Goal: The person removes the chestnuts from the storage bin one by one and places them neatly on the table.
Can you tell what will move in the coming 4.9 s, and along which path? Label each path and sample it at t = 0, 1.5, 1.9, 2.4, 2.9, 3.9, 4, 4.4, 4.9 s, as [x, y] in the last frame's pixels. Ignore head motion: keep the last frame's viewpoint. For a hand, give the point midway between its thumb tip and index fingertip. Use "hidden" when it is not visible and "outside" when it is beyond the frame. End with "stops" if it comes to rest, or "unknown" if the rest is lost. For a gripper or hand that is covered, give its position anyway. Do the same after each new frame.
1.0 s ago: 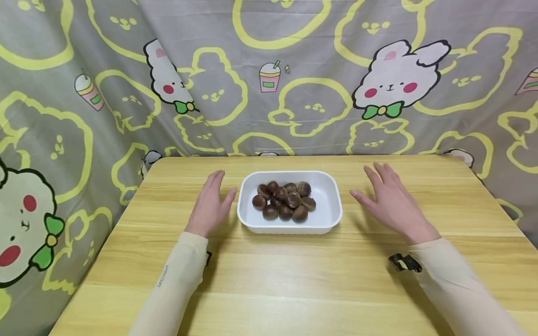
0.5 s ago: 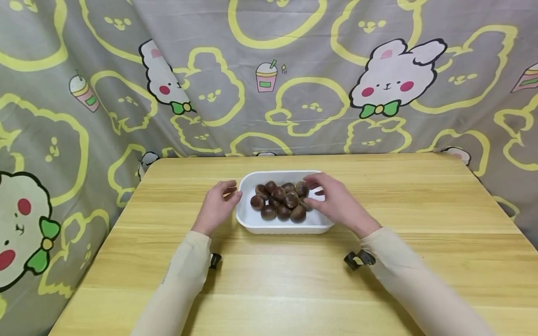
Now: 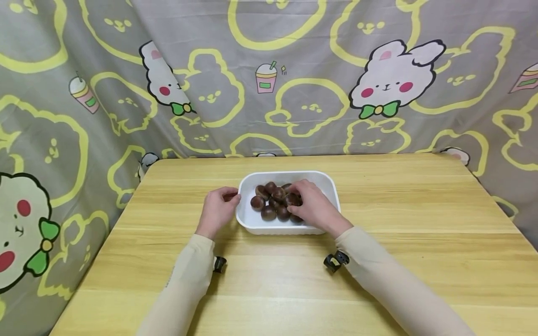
brown chestnut: [293, 199] [326, 175] [358, 172] [363, 185] [362, 188] stops
right hand: [288, 200] [326, 176] [357, 171] [362, 184] [363, 187] [350, 173] [340, 176] [309, 194] [305, 200]

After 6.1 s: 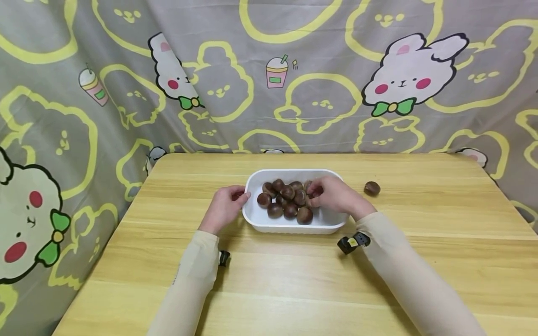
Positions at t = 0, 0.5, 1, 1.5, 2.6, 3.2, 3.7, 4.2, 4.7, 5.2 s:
brown chestnut: [312, 200] [322, 196] [357, 183] [393, 186] [395, 192] stops
right hand: [310, 201] [319, 194] [355, 179] [394, 180] [391, 188] [392, 186] [374, 177] [322, 201] [302, 210] [301, 214]

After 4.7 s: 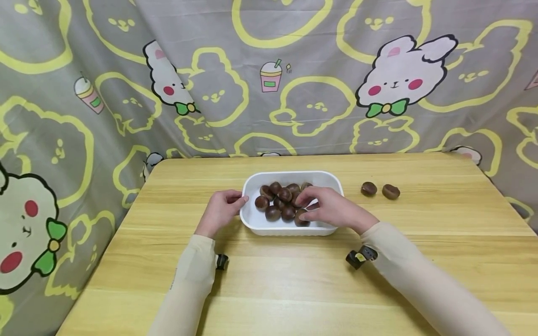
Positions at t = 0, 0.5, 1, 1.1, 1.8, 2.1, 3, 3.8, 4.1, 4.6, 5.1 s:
brown chestnut: [302, 217] [302, 218] [301, 218] [302, 218] [302, 217] [301, 212] [321, 198] [377, 183] [395, 185] [414, 193] [417, 195]
right hand: [299, 213] [299, 216] [300, 220] [300, 220] [298, 218] [299, 213] [321, 198] [379, 179] [397, 181] [415, 188] [419, 190]

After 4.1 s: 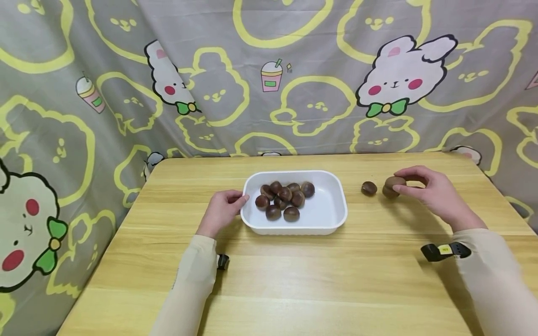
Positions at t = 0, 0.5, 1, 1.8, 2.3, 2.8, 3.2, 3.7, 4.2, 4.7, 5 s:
brown chestnut: [395, 184] [414, 193] [417, 195] stops
right hand: [397, 180] [415, 188] [419, 189] [419, 185] [407, 167] [346, 173] [316, 182] [310, 184] [307, 185] [307, 190] [306, 192]

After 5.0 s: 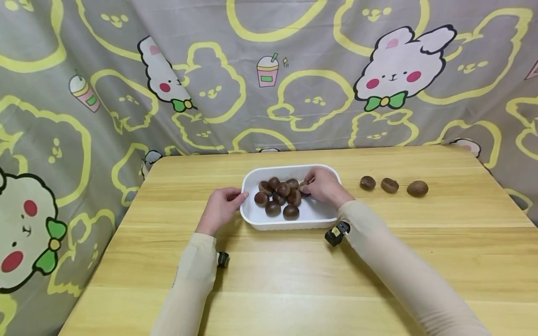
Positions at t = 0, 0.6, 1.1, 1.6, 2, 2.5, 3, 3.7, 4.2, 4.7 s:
brown chestnut: [304, 189] [305, 187] [310, 178] [327, 170] [343, 168] [366, 169] [394, 170] [437, 175] [449, 189] [447, 189]
right hand: [304, 188] [304, 187] [309, 176] [326, 167] [342, 163] [365, 164] [394, 165] [437, 172] [449, 184] [449, 184]

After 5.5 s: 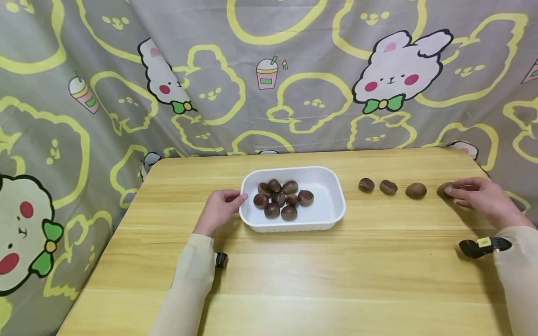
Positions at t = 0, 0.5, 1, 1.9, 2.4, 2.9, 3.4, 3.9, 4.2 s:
right hand: [455, 186] [456, 169] [374, 169] [304, 190] [303, 197] [302, 199] [304, 198] [307, 194] [310, 191]

